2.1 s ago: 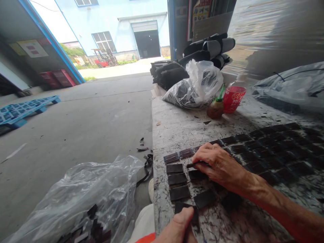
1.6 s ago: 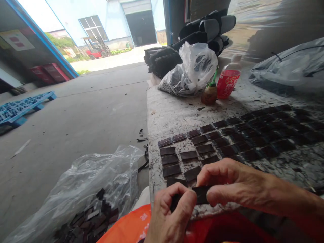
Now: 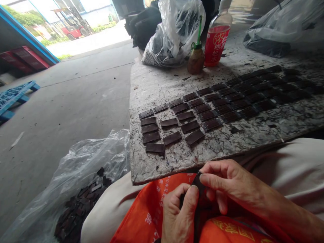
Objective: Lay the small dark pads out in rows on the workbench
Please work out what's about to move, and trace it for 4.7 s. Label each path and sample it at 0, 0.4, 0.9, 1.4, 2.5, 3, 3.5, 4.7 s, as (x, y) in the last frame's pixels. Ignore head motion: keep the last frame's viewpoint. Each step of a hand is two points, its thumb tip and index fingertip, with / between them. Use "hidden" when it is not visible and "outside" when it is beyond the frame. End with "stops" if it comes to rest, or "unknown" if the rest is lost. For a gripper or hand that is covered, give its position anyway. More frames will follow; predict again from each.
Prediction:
small dark rectangular pad: (198, 183) (198, 187) (201, 186) (203, 192) (206, 163) (186, 137) hidden hidden
right hand: (197, 177)/(203, 189) (196, 175)/(204, 190) (201, 170)/(208, 194) (200, 177)/(211, 196) (205, 153)/(205, 156) (190, 127)/(183, 122) (176, 133)/(171, 121) (172, 136)/(168, 126)

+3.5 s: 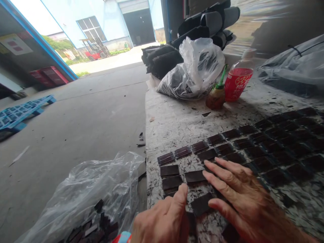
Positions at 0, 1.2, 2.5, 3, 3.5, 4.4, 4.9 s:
left hand: (177, 210)/(188, 188) (173, 197)/(184, 176) unknown

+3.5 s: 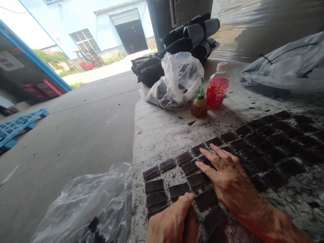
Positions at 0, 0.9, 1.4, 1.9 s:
left hand: (184, 213)/(192, 195) (181, 211)/(191, 184) (197, 213)/(183, 172) unknown
right hand: (209, 171)/(195, 163) (213, 184)/(199, 181) (199, 205)/(189, 200) (194, 201)/(196, 205)

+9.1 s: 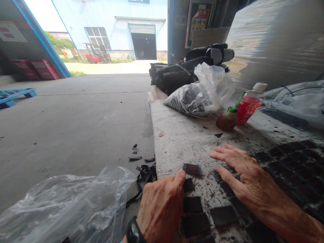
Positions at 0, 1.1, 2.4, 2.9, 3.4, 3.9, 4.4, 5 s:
ribbed glossy dark pad: (192, 169) (192, 169) (185, 173) stops
left hand: (177, 184)/(185, 178) (170, 190)/(179, 184) (172, 194)/(181, 183) (173, 196)/(183, 183) (174, 195)/(184, 182) (168, 199)/(176, 183) (181, 216)/(178, 183) (186, 215)/(181, 184)
right hand: (220, 167)/(210, 158) (206, 181)/(195, 179) (203, 178)/(196, 181) (204, 179)/(197, 181) (217, 184)/(197, 181) (212, 182)/(200, 185) (191, 212)/(184, 221) (193, 206)/(196, 212)

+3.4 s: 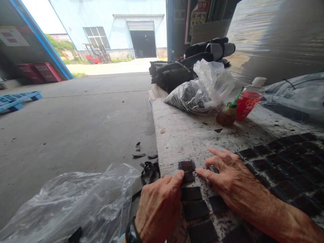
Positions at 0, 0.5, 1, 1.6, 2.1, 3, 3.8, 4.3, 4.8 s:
small dark rectangular pad: hidden hidden (182, 197) (188, 196) (188, 165) stops
left hand: (175, 186)/(184, 174) (170, 188)/(177, 174) (181, 202)/(178, 174) (186, 201)/(182, 175) (169, 198)/(179, 180) (177, 188)/(185, 167) (174, 188)/(185, 167) (177, 190)/(185, 167) (177, 191)/(184, 166)
right hand: (215, 175)/(197, 173) (211, 173)/(199, 176) (189, 198)/(184, 205) (192, 193)/(194, 198) (194, 164)/(197, 166) (190, 163)/(192, 167) (197, 151)/(199, 155) (194, 157)/(193, 158) (195, 159)/(190, 159)

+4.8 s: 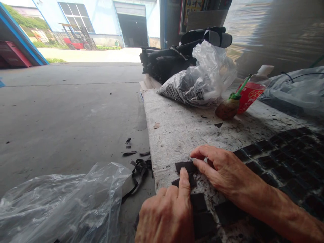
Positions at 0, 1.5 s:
right hand: (196, 160)/(190, 160) (208, 179)/(187, 168)

